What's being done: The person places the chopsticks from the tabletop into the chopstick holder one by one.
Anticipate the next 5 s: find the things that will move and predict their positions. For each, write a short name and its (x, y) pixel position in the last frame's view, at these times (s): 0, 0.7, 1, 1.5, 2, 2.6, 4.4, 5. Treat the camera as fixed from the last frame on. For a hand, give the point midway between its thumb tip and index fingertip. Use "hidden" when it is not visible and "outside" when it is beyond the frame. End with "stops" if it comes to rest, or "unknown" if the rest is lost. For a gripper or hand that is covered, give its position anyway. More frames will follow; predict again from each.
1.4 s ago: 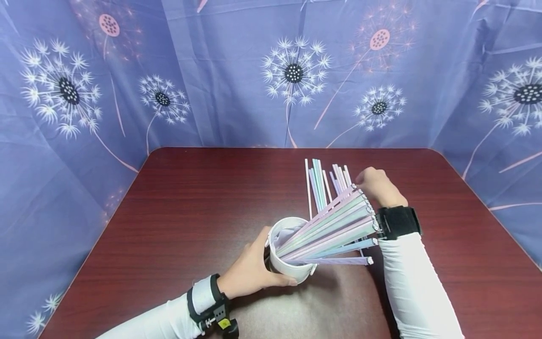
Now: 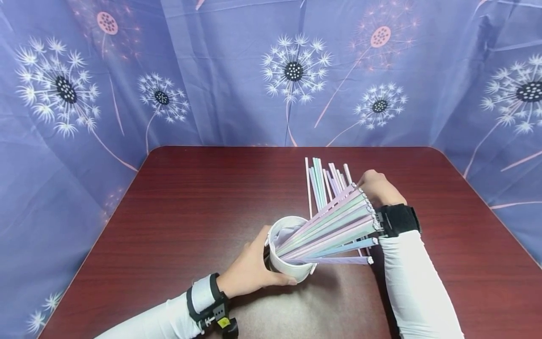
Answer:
white chopstick: hidden (397, 148) (433, 144) (351, 185) hidden hidden hidden hidden

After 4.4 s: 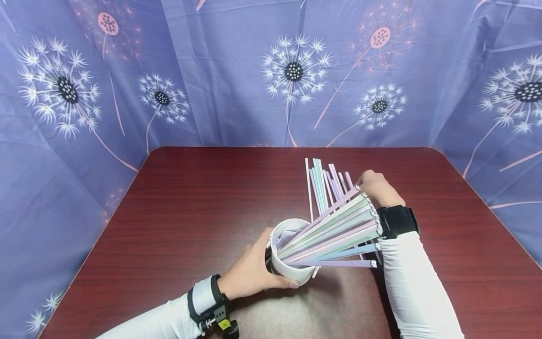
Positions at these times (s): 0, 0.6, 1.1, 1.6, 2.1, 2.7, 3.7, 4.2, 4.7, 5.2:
pink chopstick: hidden (392, 164) (377, 179) (355, 201) hidden hidden hidden hidden hidden hidden
pale pinkish-white chopstick: (346, 188) (346, 188) (346, 188) (346, 188) (346, 188) (346, 188) (349, 189) (363, 183) (379, 181) (395, 158)

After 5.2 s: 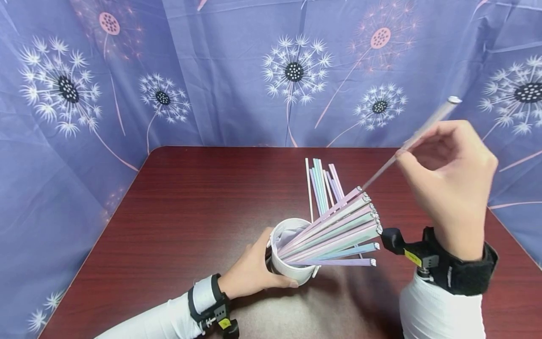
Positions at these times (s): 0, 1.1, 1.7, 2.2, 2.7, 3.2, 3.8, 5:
pink chopstick: (340, 187) (340, 187) (340, 187) (340, 187) (340, 187) (339, 187) (341, 189) (380, 152)
right hand: (412, 143) (342, 188) (373, 146) (356, 158) (346, 187) (345, 195) (347, 200) (381, 147)

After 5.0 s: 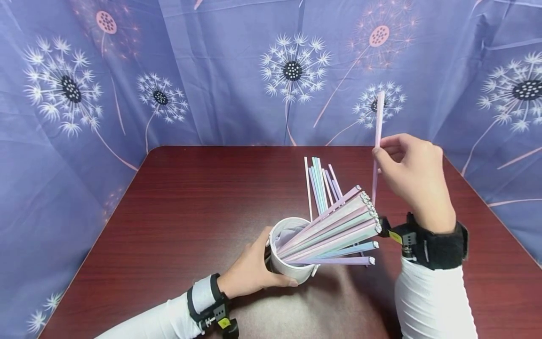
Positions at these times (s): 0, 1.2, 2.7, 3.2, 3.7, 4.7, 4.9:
pink chopstick: (377, 153) (374, 181) hidden hidden hidden hidden hidden
pink chopstick: (338, 187) (338, 187) (338, 187) (338, 187) (337, 189) (362, 178) (367, 173)
right hand: (379, 146) (389, 175) (355, 154) (342, 190) (342, 199) (361, 170) (366, 161)

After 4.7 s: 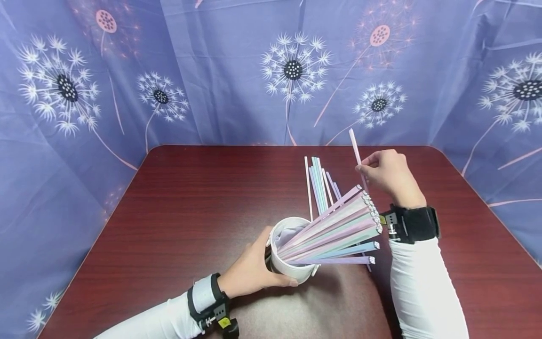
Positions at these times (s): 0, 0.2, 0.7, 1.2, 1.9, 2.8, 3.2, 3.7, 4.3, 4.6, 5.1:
pink chopstick: (362, 177) (368, 171) (402, 137) (384, 171) hidden hidden hidden hidden hidden hidden hidden
purple chopstick: (339, 192) (339, 192) (339, 192) (339, 192) (339, 192) (339, 192) (337, 192) (340, 190) (350, 176) (352, 165) (374, 156)
right hand: (362, 170) (367, 160) (407, 127) (409, 162) (382, 147) (344, 192) (341, 201) (344, 196) (352, 167) (361, 146) (410, 142)

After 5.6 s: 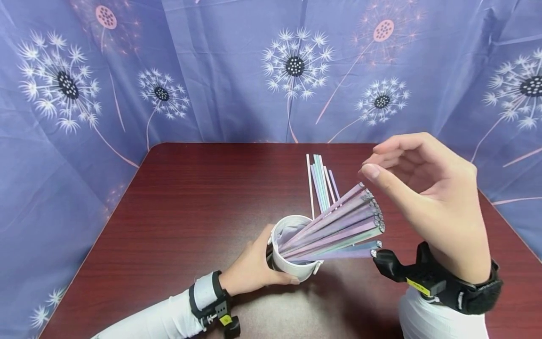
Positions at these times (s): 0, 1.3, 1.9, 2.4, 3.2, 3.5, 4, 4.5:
purple chopstick: (336, 191) (336, 191) (338, 188) (340, 189) (349, 177) (354, 166) (368, 150) (346, 184)
right hand: (379, 166) (346, 169) (344, 192) (345, 197) (354, 171) (359, 154) (385, 138) (372, 169)

